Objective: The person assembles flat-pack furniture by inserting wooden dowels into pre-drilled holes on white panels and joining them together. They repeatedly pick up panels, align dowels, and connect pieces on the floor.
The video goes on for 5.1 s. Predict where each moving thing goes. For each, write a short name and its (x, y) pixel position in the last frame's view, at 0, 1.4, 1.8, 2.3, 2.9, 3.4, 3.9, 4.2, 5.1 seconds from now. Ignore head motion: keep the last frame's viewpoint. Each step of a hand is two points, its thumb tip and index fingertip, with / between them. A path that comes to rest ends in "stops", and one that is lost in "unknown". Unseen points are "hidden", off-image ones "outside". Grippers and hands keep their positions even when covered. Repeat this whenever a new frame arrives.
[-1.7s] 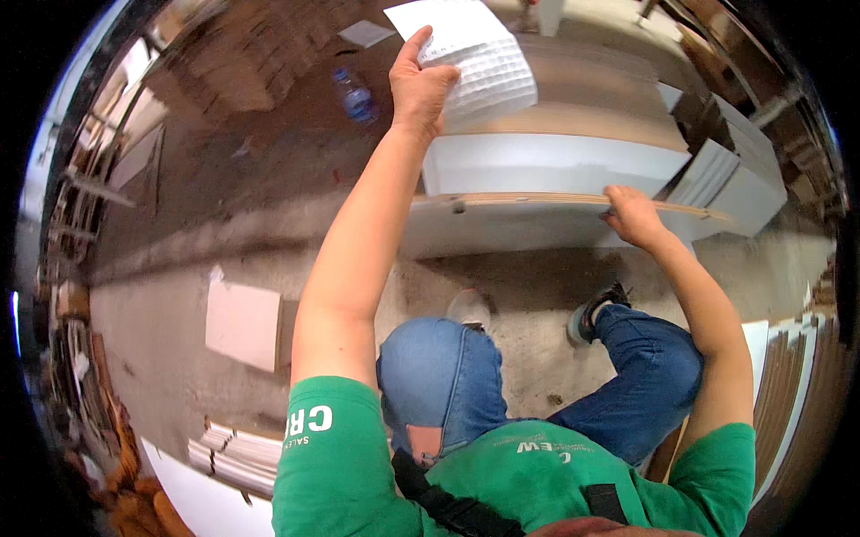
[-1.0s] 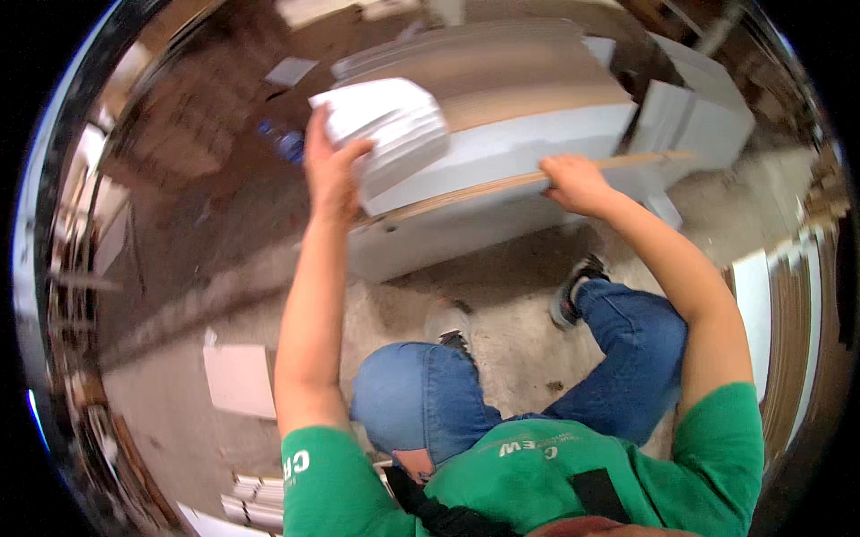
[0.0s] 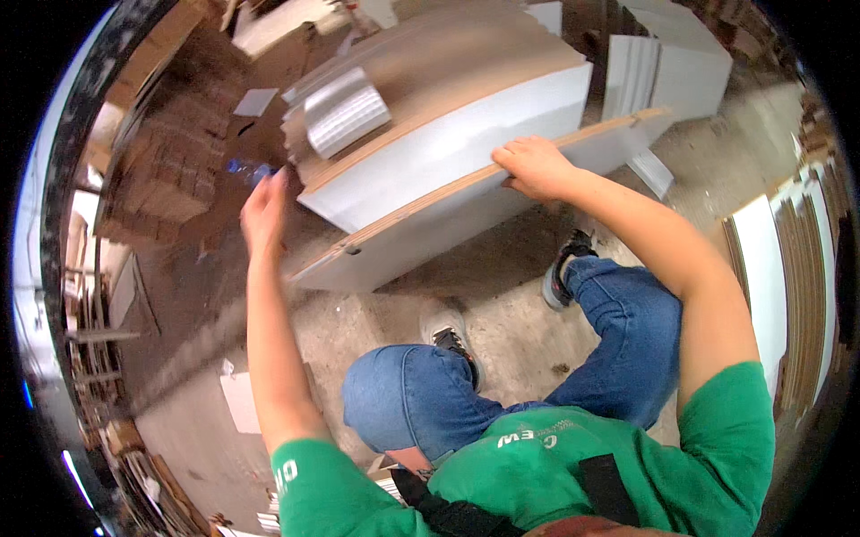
long white notched panels: (464, 211) (509, 184) (528, 174) (509, 189) (557, 231) (539, 196) (543, 220) (561, 238) (742, 356)
left hand: (281, 177)/(272, 178) (290, 275)/(296, 266) (281, 281)/(291, 268) (286, 265)/(292, 256) (149, 315)/(163, 303) (237, 251)/(241, 257) (252, 195)/(254, 231) (189, 126)/(192, 171) unknown
right hand: (510, 182)/(503, 163) (684, 99)/(663, 104) (673, 94)/(643, 94) (677, 114)/(659, 112) (702, 44)/(670, 44) (665, 100)/(653, 113) (679, 125)/(664, 146) (730, 151)/(716, 177) unknown

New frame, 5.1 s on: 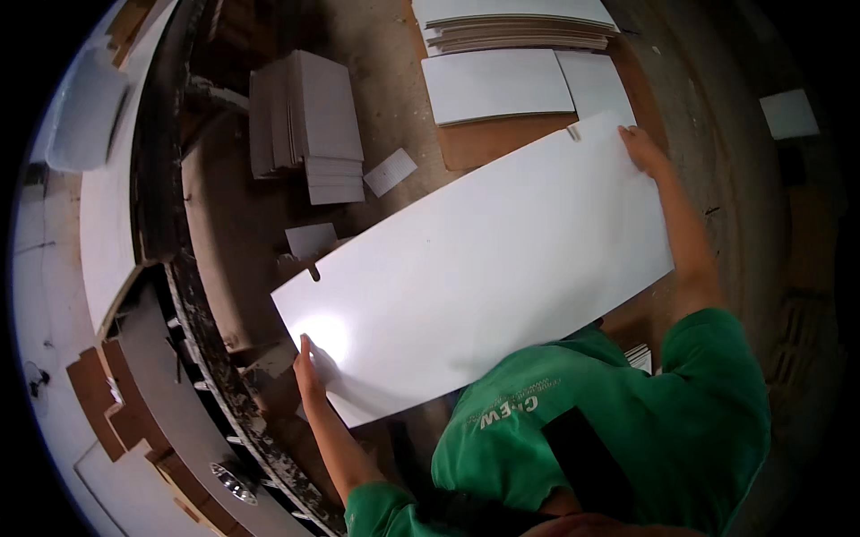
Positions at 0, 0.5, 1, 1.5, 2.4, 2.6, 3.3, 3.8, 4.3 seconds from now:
long white notched panels: (484, 268) (497, 213) (494, 161) (473, 83) (496, 21) (495, 28) (474, 14) (507, 0) (507, 0)
left hand: (303, 339)/(313, 343) (328, 171)/(322, 195) (333, 109)/(320, 137) (342, 48)/(344, 62) (405, 12)/(393, 20) (416, 6)/(409, 14) (417, 9)/(416, 18) (392, 75)/(393, 82) (475, 147)/(474, 151)
right hand: (621, 133)/(628, 134) (655, 156)/(657, 163) (655, 121)/(662, 135) (620, 53)/(630, 62) outside (556, 25)/(573, 37) (544, 44)/(544, 53) (550, 207)/(551, 217) (591, 239)/(590, 249)

